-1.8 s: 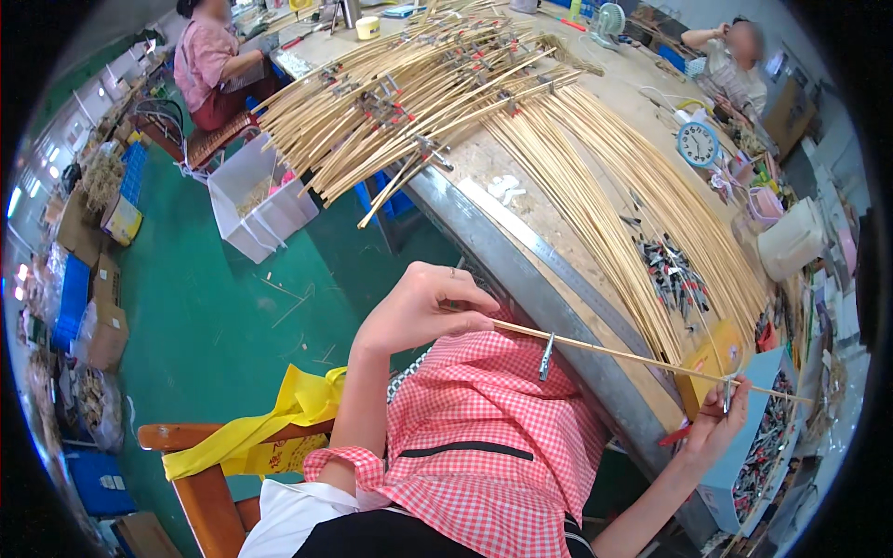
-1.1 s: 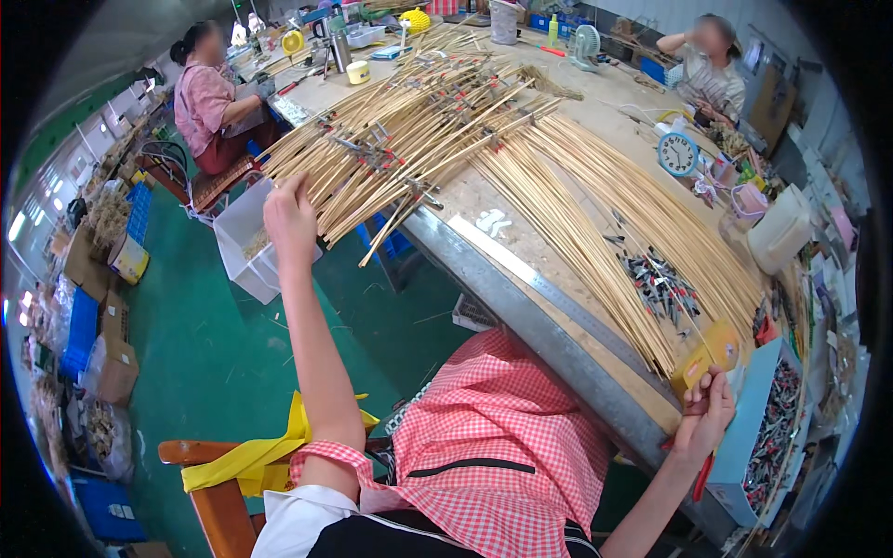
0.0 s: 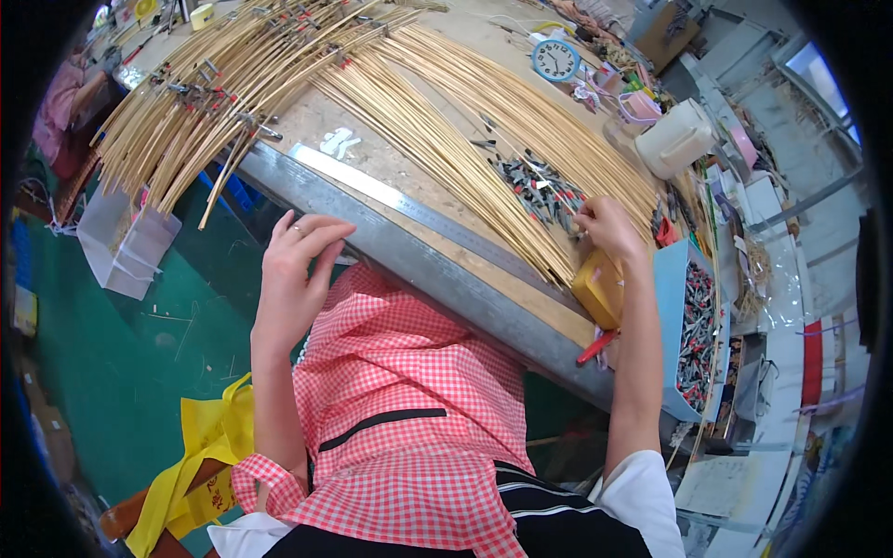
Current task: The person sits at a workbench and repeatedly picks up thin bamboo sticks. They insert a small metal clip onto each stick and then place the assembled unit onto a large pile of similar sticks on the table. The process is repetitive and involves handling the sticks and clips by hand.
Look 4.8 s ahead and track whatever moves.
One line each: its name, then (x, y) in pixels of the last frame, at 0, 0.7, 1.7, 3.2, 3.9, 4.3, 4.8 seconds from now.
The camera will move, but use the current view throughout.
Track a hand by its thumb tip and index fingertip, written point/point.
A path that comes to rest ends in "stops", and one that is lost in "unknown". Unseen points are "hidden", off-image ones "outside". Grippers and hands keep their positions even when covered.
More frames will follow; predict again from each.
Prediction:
thin bamboo stick bundle: (527, 165) (542, 115) (307, 231) (299, 219) (317, 247) (315, 244) (320, 241)
left hand: (335, 243)/(348, 229) (355, 253)/(365, 240) (299, 220)/(316, 205) (312, 228)/(332, 215) (297, 229)/(314, 219) (308, 234)/(325, 223) (320, 236)/(336, 231)
right hand: (581, 216)/(584, 217) (611, 190)/(612, 188) (481, 350)/(477, 352) (481, 341)/(475, 326) (516, 289)/(517, 277) (528, 245)/(529, 244) (521, 256)/(527, 255)

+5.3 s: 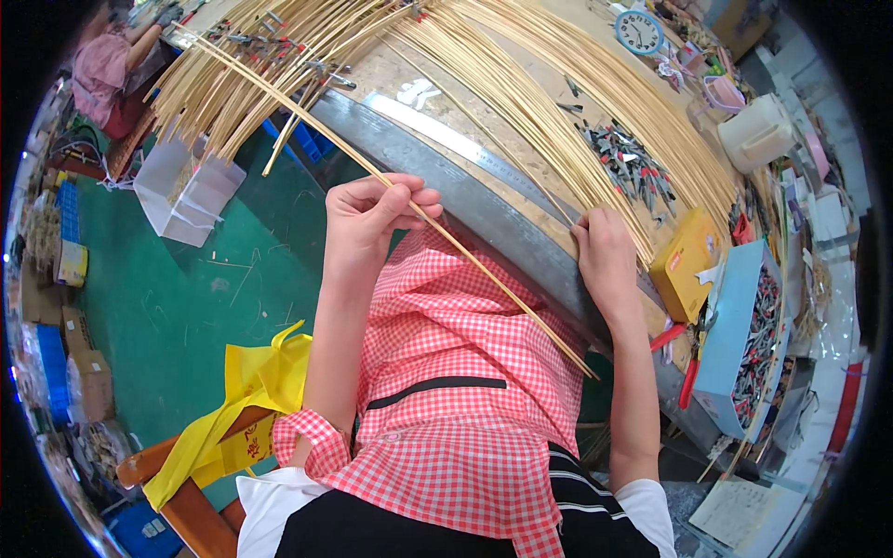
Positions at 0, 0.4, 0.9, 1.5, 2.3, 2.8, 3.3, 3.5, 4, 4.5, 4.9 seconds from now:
thin bamboo stick bundle: (395, 188) (407, 188) (411, 189) (391, 181) (415, 181) (654, 201) (698, 166) (682, 162) (683, 172) (628, 186) (584, 137)
left hand: (399, 186)/(416, 180) (416, 188)/(431, 185) (426, 192)/(441, 188) (413, 192)/(429, 187) (455, 217)/(466, 213) (576, 285)/(594, 257) (602, 225)/(609, 210) (579, 237)/(584, 221) (565, 244)/(573, 228) (520, 219)/(534, 201) (485, 218)/(498, 210)
right hand: (581, 228)/(588, 228) (660, 285)/(662, 288) (677, 315)/(674, 317) (554, 324)/(556, 320) (521, 324)/(528, 317) (646, 213)/(639, 201) (671, 181)/(669, 166) (619, 202)/(624, 192) (610, 213)/(614, 209) (566, 198)/(557, 209) (637, 195)/(638, 188)

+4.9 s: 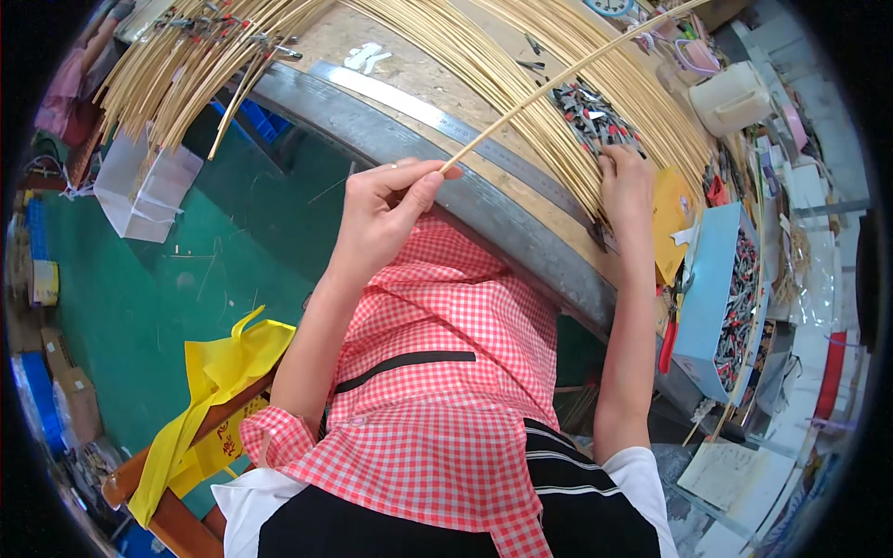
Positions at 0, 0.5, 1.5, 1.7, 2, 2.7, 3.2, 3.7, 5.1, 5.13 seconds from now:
thin bamboo stick bundle: (544, 89) (588, 106) (602, 169) (605, 199) (609, 217) (552, 230) (548, 235) (557, 245) (520, 222) (520, 224)
small silver metal clip: hidden hidden (531, 211) (520, 235) (482, 241) (400, 252) (334, 262) hidden (308, 275) (308, 275)
left hand: (439, 180)/(452, 171) (463, 195)/(475, 187) (477, 218)/(489, 209) (469, 230)/(476, 228) (443, 226)/(453, 230) (480, 249)/(492, 228) (467, 245)/(474, 231) (467, 242)/(473, 231) (472, 224)/(471, 223) (474, 226)/(472, 224)
right hand: (605, 153)/(606, 146) (614, 158)/(619, 149) (537, 231)/(529, 203) (576, 214)/(567, 183) (606, 221)/(600, 198) (430, 257)/(425, 245) (604, 234)/(599, 219) (573, 243)/(569, 234) (598, 255)/(596, 237) (592, 256)/(589, 236)

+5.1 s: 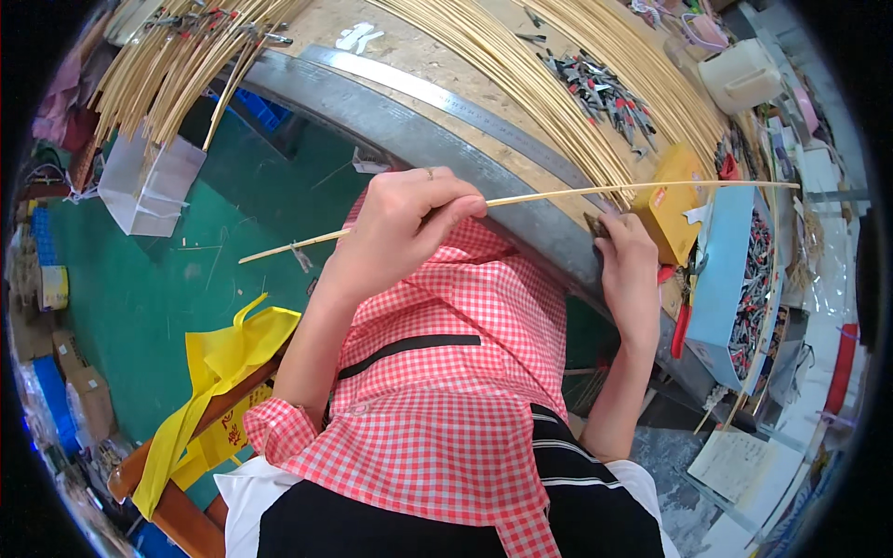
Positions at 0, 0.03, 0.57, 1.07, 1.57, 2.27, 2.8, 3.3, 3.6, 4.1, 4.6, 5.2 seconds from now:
thin bamboo stick bundle: (523, 198) (523, 201) (517, 202) (514, 208) (514, 233) (521, 239) (514, 229) (520, 250) (511, 220) (492, 197) (471, 191) (459, 202)
small silver metal clip: (301, 259) (301, 260) (301, 261) (300, 259) (305, 260) (295, 282) (290, 256) (307, 264) (306, 258) (290, 259) (268, 266) (262, 263)
small dark metal clip: (596, 226) (596, 226) (520, 227) (519, 223) (516, 254) hidden hidden hidden hidden hidden hidden (341, 234)
small silver metal clip: hidden hidden hidden hidden hidden hidden hidden hidden hidden hidden (562, 190) (515, 210)
left hand: (471, 201)/(471, 200) (473, 203)/(472, 201) (486, 210)/(484, 202) (488, 215)/(489, 205) (492, 228)/(491, 224) (499, 242)/(509, 219) (479, 238)/(483, 223) (490, 254)/(494, 254) (482, 230)/(487, 231) (465, 208)/(472, 210) (463, 196)/(469, 192) (479, 204)/(483, 192)
right hand: (608, 234)/(606, 215) (602, 236)/(599, 215) (527, 245)/(516, 214) (524, 242)/(514, 210) (574, 234)/(562, 210) (466, 245)/(458, 233) (609, 228)/(605, 211) (533, 252)/(532, 239) (601, 174)/(599, 155) (652, 152)/(655, 151) (566, 196)/(550, 168) (521, 223)/(513, 197)

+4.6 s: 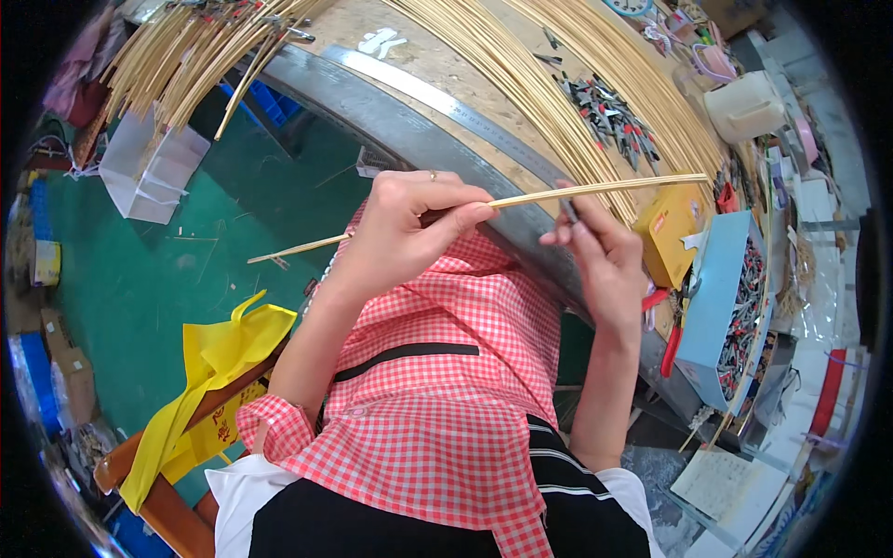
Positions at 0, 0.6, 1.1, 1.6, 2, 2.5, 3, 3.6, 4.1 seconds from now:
thin bamboo stick bundle: (486, 205) (473, 215) (474, 223) (497, 232) (548, 205) (476, 37) outside hidden hidden
small silver metal clip: (279, 262) (273, 259) (278, 260) (293, 247) (381, 190) hidden hidden hidden hidden
small dark metal clip: hidden (360, 237) (362, 240) (564, 253) (645, 261) (652, 64) hidden hidden hidden
small silver metal clip: (569, 211) (525, 227) (525, 233) (632, 262) (746, 308) hidden hidden hidden hidden
left hand: (477, 210)/(483, 206) (492, 219)/(496, 208) (496, 224)/(499, 217) (485, 213)/(502, 202) (299, 129)/(307, 112) (255, 106)/(256, 98) (144, 33)/(146, 29) (208, 73)/(213, 51) (261, 120)/(269, 98)
right hand: (573, 217)/(560, 188) (530, 239)/(523, 214) (523, 247)/(521, 222) (651, 236)/(643, 231) (765, 300)/(757, 294) (748, 282)/(745, 261) (731, 263)/(725, 245) (663, 146)/(667, 144) (682, 146)/(685, 143)

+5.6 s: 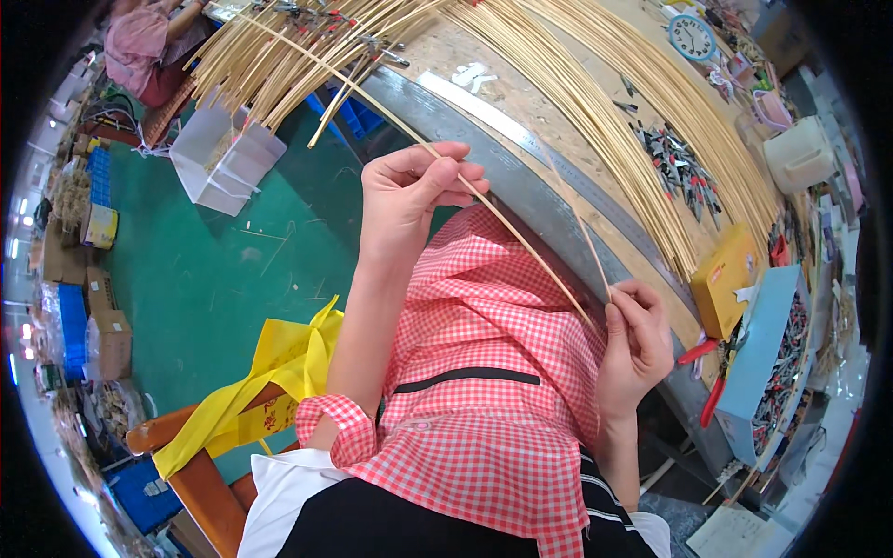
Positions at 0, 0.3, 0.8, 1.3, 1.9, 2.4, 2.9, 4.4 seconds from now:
thin bamboo stick bundle: (446, 165) (441, 151) (431, 166) (439, 171) (459, 175) (445, 154) (434, 149) (745, 176)
left hand: (448, 159)/(460, 148) (460, 168)/(468, 163) (451, 173)/(462, 166) (463, 181)/(472, 176) (478, 187)/(487, 183) (479, 182)/(488, 181) (477, 180)/(483, 178) (626, 237)/(636, 224)
right hand: (610, 306)/(613, 290) (587, 316)/(583, 294) (592, 298)/(592, 279) (642, 197)/(638, 195) (743, 294)/(740, 299) (621, 310)/(627, 321) (587, 310)/(594, 297) (662, 218)/(668, 211)

